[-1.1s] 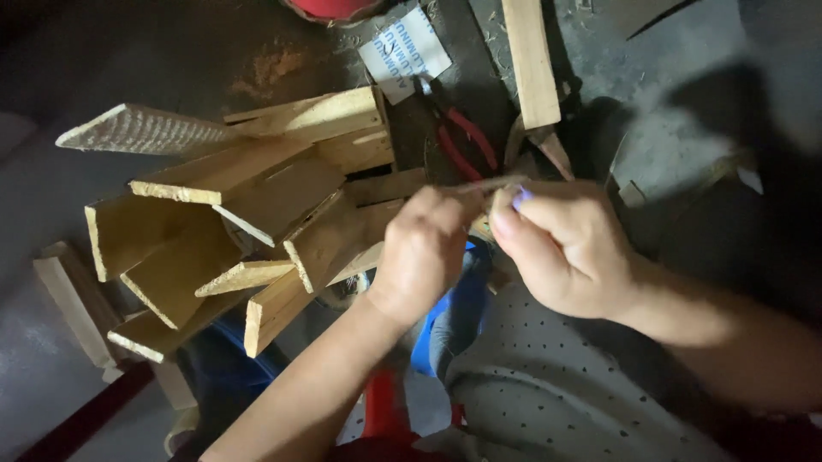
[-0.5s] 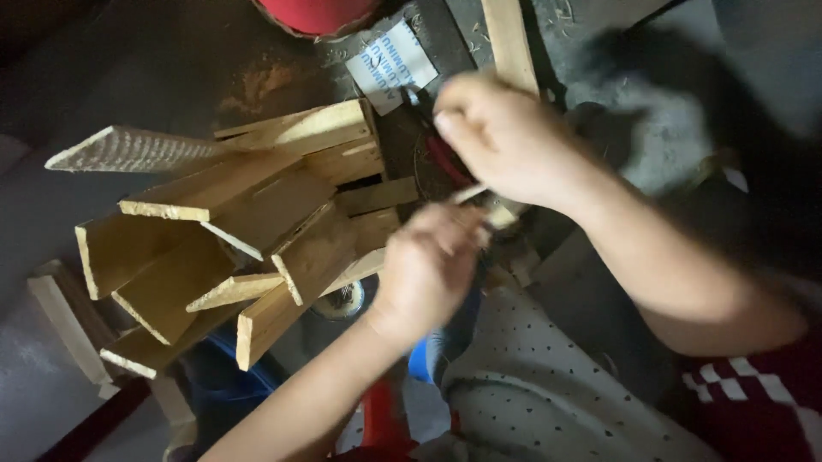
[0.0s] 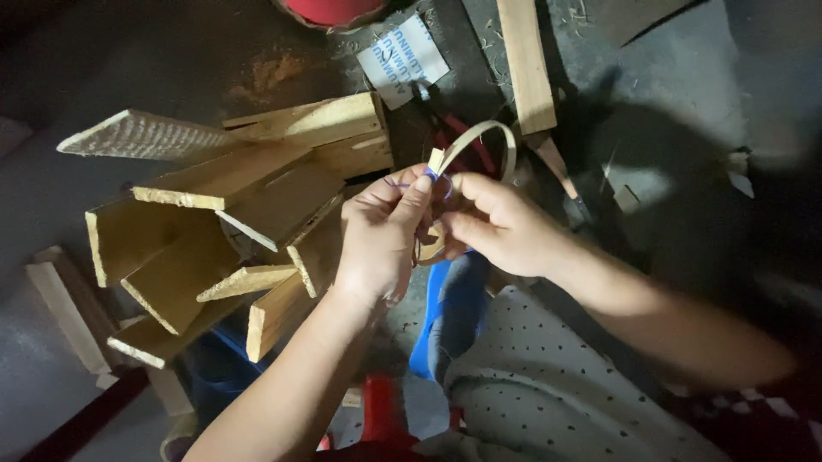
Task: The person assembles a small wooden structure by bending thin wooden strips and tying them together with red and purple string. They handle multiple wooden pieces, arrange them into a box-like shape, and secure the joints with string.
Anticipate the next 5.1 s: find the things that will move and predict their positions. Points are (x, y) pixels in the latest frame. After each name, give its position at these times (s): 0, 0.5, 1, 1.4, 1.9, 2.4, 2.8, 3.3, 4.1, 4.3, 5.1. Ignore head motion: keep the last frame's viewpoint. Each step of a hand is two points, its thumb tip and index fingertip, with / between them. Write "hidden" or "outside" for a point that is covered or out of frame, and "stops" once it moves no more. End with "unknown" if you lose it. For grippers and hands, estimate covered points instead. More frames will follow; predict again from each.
thin wooden strip hoop: (467, 173) (457, 190) (464, 196) (469, 169) (465, 173) (426, 182) (486, 214) (483, 195) (470, 204) (478, 235) (472, 219)
purple string: (432, 182) (434, 182) (437, 182) (439, 181) (447, 198) (464, 211) (478, 221) (446, 184) (445, 196) (452, 199) (456, 198)
left hand: (421, 183)/(430, 172) (450, 222)/(459, 198) (447, 216)/(452, 197) (429, 184)/(433, 174) (438, 200)/(433, 191) (458, 230)/(459, 221) (468, 224)/(476, 230) (437, 182)/(426, 193) (433, 183)/(422, 196) (441, 190)/(443, 201) (445, 189)/(452, 193)
right hand: (454, 222)/(435, 189) (474, 215)/(474, 217) (457, 161)/(441, 150) (449, 210)/(441, 196) (460, 217)/(448, 209) (459, 183)/(466, 193) (454, 176)/(450, 184) (453, 214)/(437, 196) (450, 215)/(472, 228) (473, 180)/(473, 207) (479, 179)/(484, 199)

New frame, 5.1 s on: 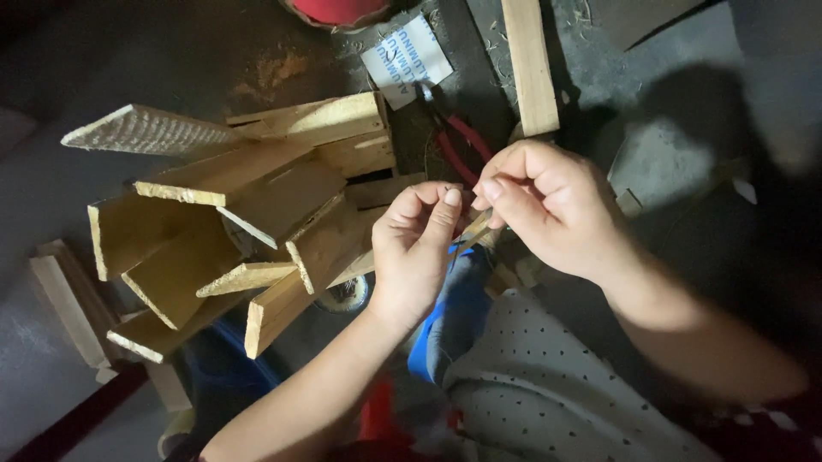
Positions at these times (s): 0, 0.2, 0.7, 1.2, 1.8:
thin wooden strip hoop: (478, 225) (483, 195) (464, 122) (448, 97) (478, 112)
purple string: (462, 203) (467, 184) (466, 159) (480, 153) (499, 145)
left hand: (452, 192)/(458, 197) (456, 189)/(461, 190) (451, 166)/(457, 164) (489, 151)/(493, 135) (490, 171)/(490, 149)
right hand: (487, 185)/(492, 204) (487, 194)/(479, 179) (475, 185)/(467, 165) (496, 138)/(487, 140) (510, 138)/(527, 89)

